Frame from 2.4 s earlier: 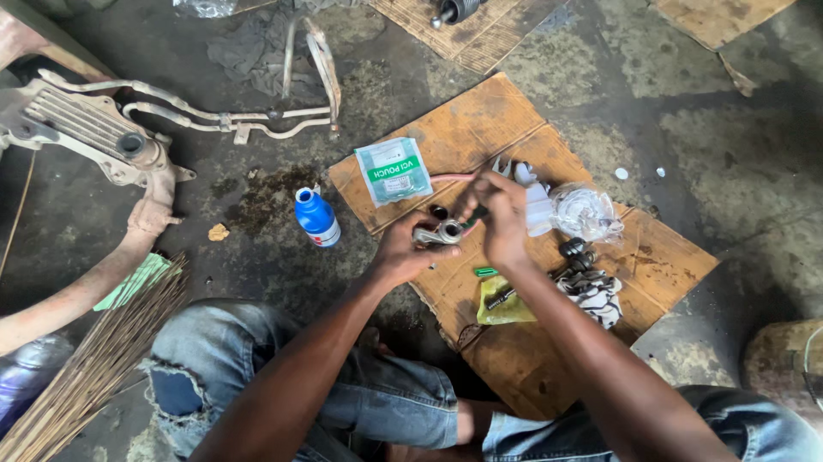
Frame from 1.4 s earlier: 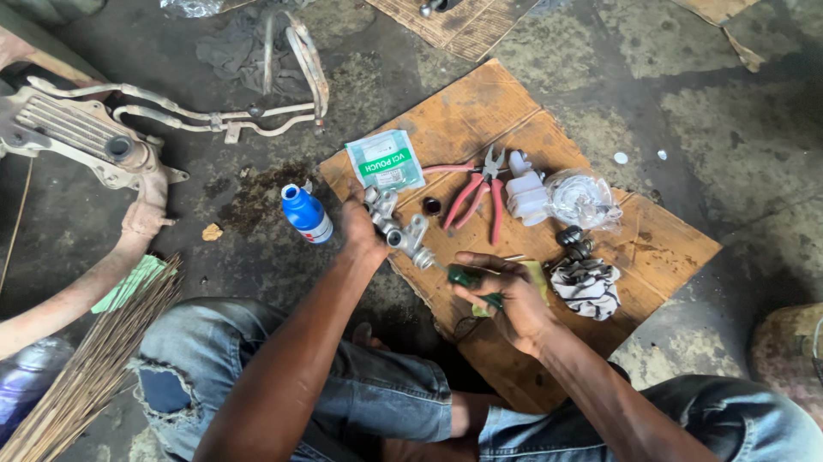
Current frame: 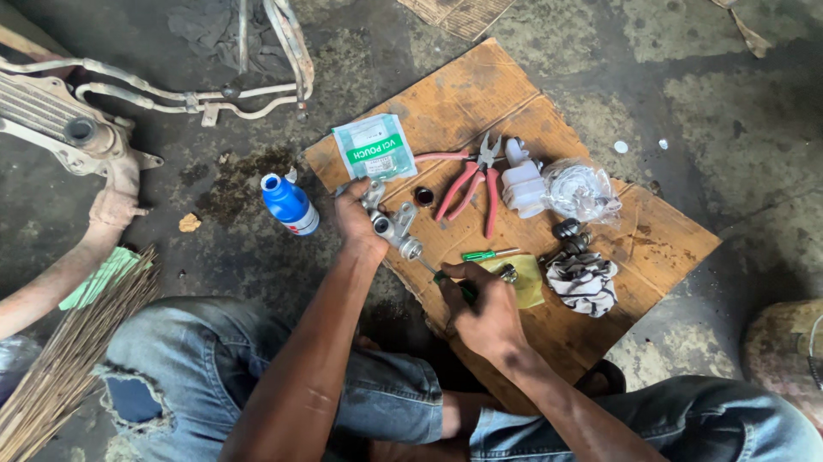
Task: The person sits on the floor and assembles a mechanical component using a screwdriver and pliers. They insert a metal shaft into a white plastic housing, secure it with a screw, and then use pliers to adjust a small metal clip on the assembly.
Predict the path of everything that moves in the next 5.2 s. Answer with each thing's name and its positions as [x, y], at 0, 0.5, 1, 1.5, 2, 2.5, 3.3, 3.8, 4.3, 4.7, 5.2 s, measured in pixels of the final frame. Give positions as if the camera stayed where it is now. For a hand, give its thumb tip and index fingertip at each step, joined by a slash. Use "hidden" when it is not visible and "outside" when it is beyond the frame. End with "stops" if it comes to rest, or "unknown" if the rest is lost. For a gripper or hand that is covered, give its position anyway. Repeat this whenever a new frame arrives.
silver metal master cylinder body: [390, 226] [391, 228] [394, 229] [393, 230] [403, 241] [387, 229] [393, 230] [393, 230] [398, 228] [388, 225] [371, 214]
left hand: [365, 178]/[365, 178] [367, 182]/[366, 184] [371, 186]/[367, 187] [373, 186]/[357, 185] [387, 201]/[374, 194] [366, 185]/[369, 183] [375, 188]/[376, 183] [372, 184]/[369, 179] [380, 181]/[363, 174] [369, 178]/[363, 173] [341, 177]/[358, 173]
right hand: [447, 285]/[447, 270] [451, 286]/[449, 273] [450, 286]/[448, 272] [443, 286]/[444, 278] [442, 288]/[443, 281] [435, 276]/[435, 262] [435, 279]/[439, 273] [434, 273]/[439, 267] [441, 272]/[445, 269] [439, 274]/[442, 269] [452, 271]/[458, 254]

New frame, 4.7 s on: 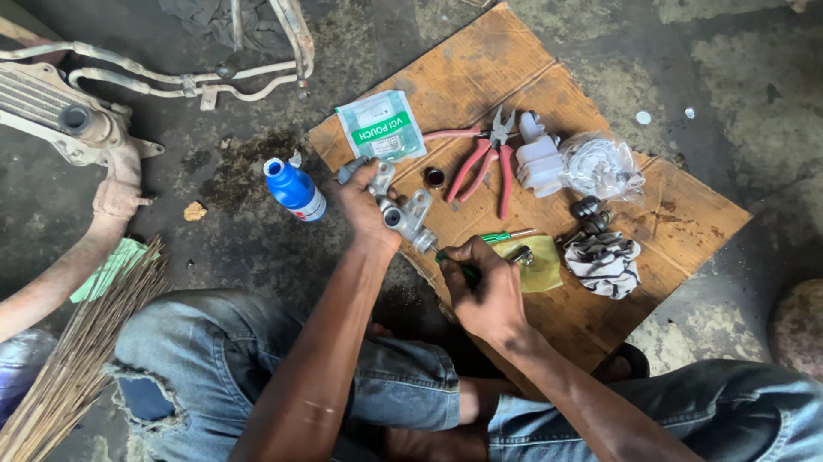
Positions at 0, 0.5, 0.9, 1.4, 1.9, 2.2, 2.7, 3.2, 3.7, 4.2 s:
silver metal master cylinder body: [396, 212] [378, 200] [392, 208] [407, 225] [413, 262] stops
large green-handled screwdriver: [450, 262] [456, 254] [411, 312] stops
metal piston shaft with spring: [517, 254] [517, 254] [517, 254] [509, 279] [496, 233] [423, 209] [390, 188] [412, 211] [429, 213] [382, 184]
left hand: [375, 163]/[368, 157] [346, 162]/[363, 157] [377, 178]/[381, 175] [400, 202]/[345, 207] [451, 221]/[429, 200] [410, 207]/[411, 206] [384, 192]/[387, 196] [406, 203]/[409, 211] [414, 209]/[420, 205] [377, 187]/[382, 191]
right hand: [450, 264]/[453, 258] [464, 259]/[470, 242] [477, 275]/[483, 266] [516, 253]/[529, 247] [515, 212]/[529, 216] [460, 206]/[462, 199] [450, 203]/[438, 177] [447, 233]/[448, 217] [456, 224]/[452, 218] [459, 214]/[441, 186]

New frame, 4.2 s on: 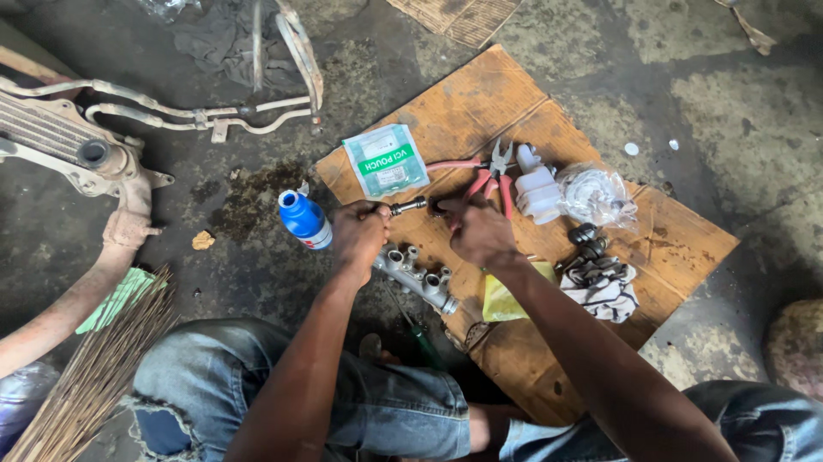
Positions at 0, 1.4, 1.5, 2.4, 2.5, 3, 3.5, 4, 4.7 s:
silver metal master cylinder body: [415, 280] [415, 280] [415, 280] [415, 280] [415, 280] [441, 271] [445, 248] [453, 253] [455, 256]
metal piston shaft with spring: [403, 207] [401, 201] [402, 204] [439, 227] [451, 237] [509, 257] [496, 251] [483, 258] [483, 258]
left hand: [385, 209]/[390, 213] [386, 205]/[385, 210] [386, 207]/[386, 209] [423, 227]/[422, 219] [435, 254]/[436, 224] [422, 291]/[436, 265] [457, 261]/[455, 231] [470, 272]/[470, 247] [469, 275]/[470, 254]
right hand: [463, 233]/[444, 207] [468, 232]/[449, 203] [456, 228]/[441, 200] [463, 234]/[457, 219] [480, 242]/[474, 227] [536, 252]/[528, 243] [504, 261]/[500, 240] [489, 267]/[484, 241] [488, 265]/[485, 243]

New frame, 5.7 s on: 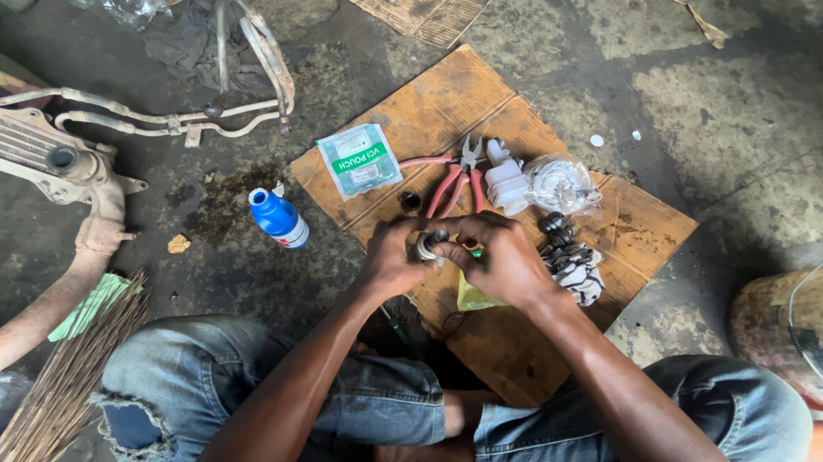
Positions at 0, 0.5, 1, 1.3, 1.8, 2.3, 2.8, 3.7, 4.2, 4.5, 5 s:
silver metal master cylinder body: [426, 248] [407, 250] [405, 269] [411, 268] [416, 274] [416, 265] [418, 265] [420, 260] [418, 259] [416, 258] [422, 254]
small green-handled screwdriver: [471, 257] [471, 257] [471, 257] [471, 257] [477, 261] [450, 219] [429, 230] [445, 225] [442, 234] [449, 232] [488, 203]
metal piston shaft with spring: [436, 239] [407, 241] hidden hidden hidden hidden hidden hidden hidden hidden hidden
black-and-white striped rag: [575, 271] [575, 271] [555, 274] [554, 277] [564, 275] stops
left hand: [433, 268]/[428, 233] [415, 217]/[424, 238] [399, 265]/[413, 259] [403, 267]/[419, 260] [408, 284]/[424, 267] [408, 264]/[422, 257] [417, 249]/[418, 254] [422, 235]/[423, 248] [425, 226]/[432, 241] [424, 231]/[427, 242] [420, 240]/[425, 245]
right hand: [443, 255]/[439, 226] [420, 254]/[426, 227] [563, 258]/[576, 264] [532, 272]/[547, 251] [488, 257]/[496, 254] [444, 234]/[447, 212] [427, 249]/[427, 225] [439, 237]/[451, 221] [437, 244]/[456, 231] [441, 240]/[458, 226] [479, 209]/[494, 199]

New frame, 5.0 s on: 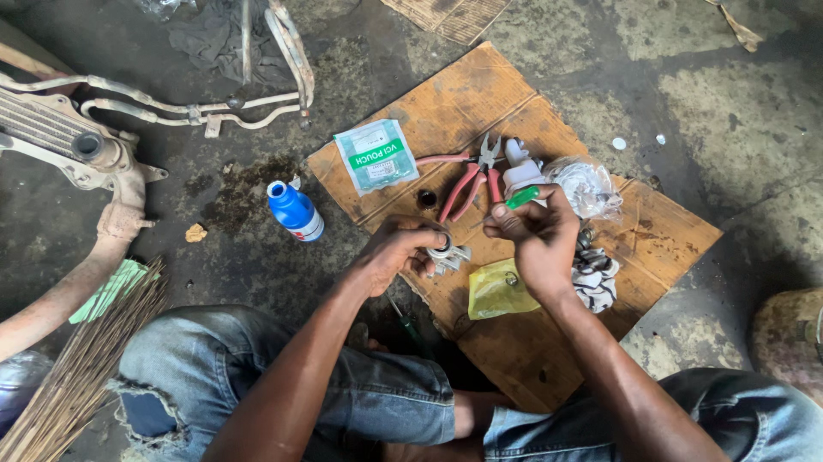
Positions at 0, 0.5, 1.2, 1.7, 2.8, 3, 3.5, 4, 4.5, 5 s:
silver metal master cylinder body: [441, 253] [434, 250] [435, 236] [409, 234] [393, 245] [392, 251] [391, 253] [389, 250] [387, 250] [407, 248]
large green-handled screwdriver: [406, 322] [406, 322] [406, 322] [409, 320] [482, 286] [481, 295] [480, 293] [480, 294] [480, 290] [526, 242]
small green-handled screwdriver: [513, 203] [507, 212] [522, 238] [530, 254] stops
left hand: [440, 238]/[444, 243] [430, 234]/[433, 234] [457, 252]/[453, 235] [420, 239]/[430, 209] [418, 271]/[426, 250] [414, 285]/[424, 257] [420, 282]/[425, 263] [424, 283]/[426, 267] [427, 282]/[424, 265] [417, 259]/[421, 246]
right hand: [502, 208]/[518, 198] [503, 230]/[504, 198] [488, 253]/[491, 235] [428, 343]/[433, 322] [490, 306]/[483, 279] [492, 315]/[486, 287] [488, 314]/[485, 290] [484, 315]/[481, 291] [485, 310]/[482, 289] [524, 258]/[521, 236]

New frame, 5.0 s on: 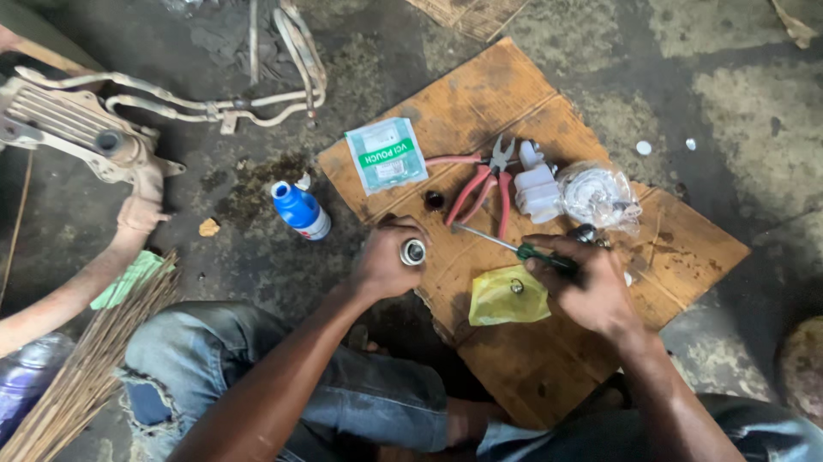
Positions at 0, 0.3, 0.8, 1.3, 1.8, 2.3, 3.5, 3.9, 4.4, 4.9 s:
silver metal master cylinder body: [410, 250] [432, 246] [442, 253] [411, 257] [413, 258] [435, 266] [433, 274] [452, 283] [519, 235] [522, 235]
large green-handled screwdriver: [523, 252] [501, 255] [480, 255] [469, 260] [457, 270] stops
white plastic reservoir: [536, 186] [536, 186] [536, 186] [536, 186] [535, 177] [557, 169] [467, 226] [436, 207] [405, 208] [395, 222]
left hand: [421, 261]/[425, 248] [451, 257]/[448, 252] [461, 265]/[457, 258] [416, 219]/[408, 211] [405, 209]/[412, 213] [417, 225]/[435, 225] [396, 190]/[444, 220] [409, 189]/[429, 195] [361, 179]/[427, 197] [425, 216]/[396, 194]
right hand: [527, 265]/[526, 242] [517, 262]/[505, 239] [525, 261]/[518, 238] [524, 254]/[523, 235] [501, 198]/[553, 194] [551, 217]/[586, 176] [456, 246]/[467, 245] [447, 299]/[440, 273] [508, 238]/[504, 228] [514, 234]/[510, 234]

